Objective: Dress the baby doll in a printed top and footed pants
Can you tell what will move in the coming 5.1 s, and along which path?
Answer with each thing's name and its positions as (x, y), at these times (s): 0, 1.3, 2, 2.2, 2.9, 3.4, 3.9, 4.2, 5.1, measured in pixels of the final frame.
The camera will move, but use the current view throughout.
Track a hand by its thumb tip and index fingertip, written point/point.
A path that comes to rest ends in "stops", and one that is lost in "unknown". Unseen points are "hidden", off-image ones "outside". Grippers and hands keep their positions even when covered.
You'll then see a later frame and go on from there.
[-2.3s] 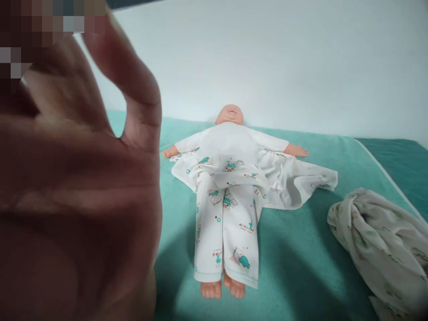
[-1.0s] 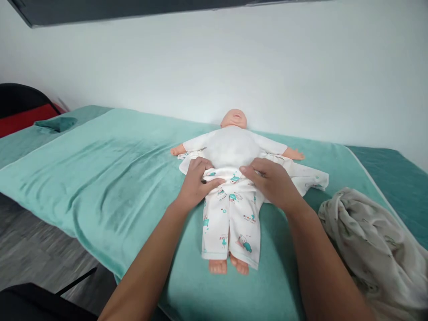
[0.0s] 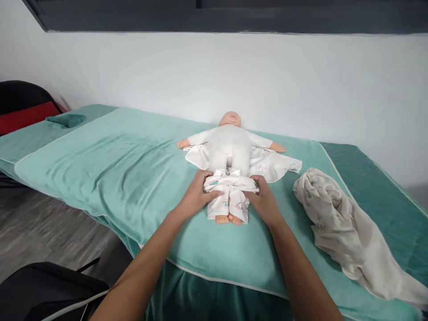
baby doll: (230, 149) (230, 149) (230, 149) (230, 149) (230, 149) (230, 149) (226, 146) (227, 144) (183, 129)
white pants with teal print: (229, 194) (229, 219) (209, 195) (205, 188) (214, 171) (187, 177) (194, 194) (197, 198) (197, 198)
left hand: (220, 191)/(215, 177) (207, 225)/(225, 207) (183, 171)/(189, 158) (194, 131)/(194, 117) (181, 105)/(159, 116) (202, 159)/(201, 144) (201, 164)/(200, 154) (212, 153)/(211, 147) (170, 120)/(174, 130)
right hand: (242, 189)/(247, 184) (236, 209)/(233, 212) (240, 168)/(240, 164) (213, 184)/(219, 156) (245, 148)/(258, 151) (181, 63)/(200, 98) (215, 136)/(218, 131) (234, 127)/(242, 121) (191, 106)/(197, 111)

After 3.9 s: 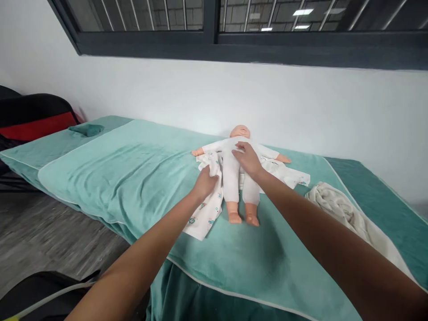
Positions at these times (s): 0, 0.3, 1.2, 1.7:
baby doll: (239, 159) (239, 157) (195, 142) (191, 144)
left hand: (216, 175)/(214, 165) (228, 165)/(226, 160) (188, 134)/(190, 143) unknown
right hand: (230, 150)/(232, 146) (245, 141)/(251, 136) (204, 122)/(209, 126) (220, 129)/(224, 140)

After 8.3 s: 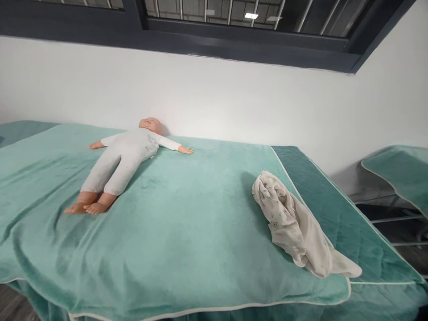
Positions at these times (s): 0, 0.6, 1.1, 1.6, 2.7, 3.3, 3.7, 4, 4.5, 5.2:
cream printed long-sleeved top: (301, 227) (301, 227) (292, 231) (256, 209) (227, 206) (224, 207) (216, 210) (187, 203) (194, 204) (196, 205)
cream printed footed pants: (273, 196) (273, 196) (268, 195) (240, 183) (191, 203) (178, 217) (184, 225) (266, 235) (277, 223) (295, 215)

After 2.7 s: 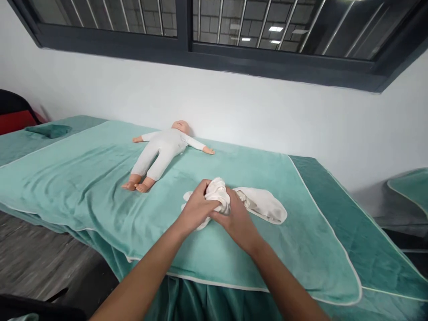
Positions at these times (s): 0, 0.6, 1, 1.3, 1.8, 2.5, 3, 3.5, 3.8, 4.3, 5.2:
cream printed long-sleeved top: (247, 202) (245, 201) (238, 203) (213, 193) (219, 196) (219, 196) (219, 197) (218, 197) (218, 197) (218, 198) (221, 183)
cream printed footed pants: (217, 194) (208, 203) (214, 209) (283, 227) (292, 224) (309, 220) (296, 216) (304, 217) (304, 218) (302, 217) (311, 223)
left hand: (218, 198)/(216, 188) (206, 186)/(207, 186) (199, 181)/(201, 184) (185, 173)/(183, 177) (185, 175)/(185, 178) (188, 177)/(185, 179) (188, 180)/(186, 179) (188, 181)/(185, 179) (186, 179)/(180, 175) (197, 180)/(192, 186) (211, 143)/(211, 143)
right hand: (212, 207)/(218, 189) (216, 208)/(209, 187) (223, 216)/(225, 208) (294, 204)/(309, 205) (270, 220)/(281, 208) (296, 214)/(302, 205) (286, 215)/(301, 204) (297, 217)/(316, 214) (294, 222)/(318, 213) (296, 221)/(312, 208) (252, 145)/(249, 141)

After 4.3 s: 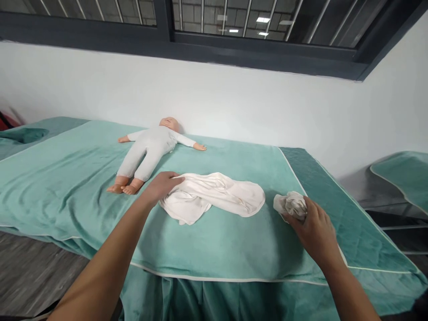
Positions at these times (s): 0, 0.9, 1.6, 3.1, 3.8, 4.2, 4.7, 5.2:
cream printed long-sleeved top: (211, 194) (210, 180) (218, 182) (218, 173) (218, 172) (217, 172) (218, 170) (222, 171)
cream printed footed pants: (292, 207) (302, 205) stops
left hand: (187, 178)/(182, 184) (195, 138)/(195, 137) (171, 139)/(166, 138) (206, 157)/(198, 149) (207, 154)/(202, 149) (209, 158)/(202, 158) (212, 171)/(205, 163) (212, 173)/(208, 166)
right hand: (287, 211)/(301, 197) (238, 137)/(234, 133) (278, 147)/(268, 143) (236, 165)/(231, 159) (230, 158)/(236, 151) (227, 161)/(226, 155) (227, 177)/(231, 169) (264, 166)/(271, 164)

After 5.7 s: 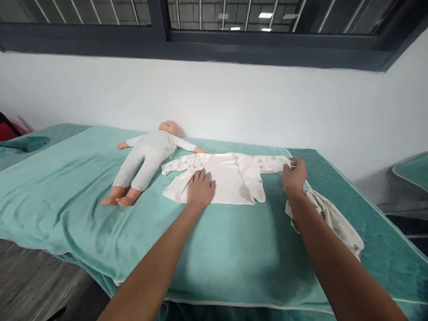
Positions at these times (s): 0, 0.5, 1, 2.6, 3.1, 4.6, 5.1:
left hand: (213, 180)/(210, 173) (213, 180)/(210, 173) (212, 180)/(210, 174) (212, 180)/(211, 175) (212, 180)/(211, 175) (201, 178)/(208, 176) (174, 189)/(165, 186)
right hand: (286, 165)/(289, 159) (267, 169)/(267, 166) (277, 163)/(283, 162) unknown

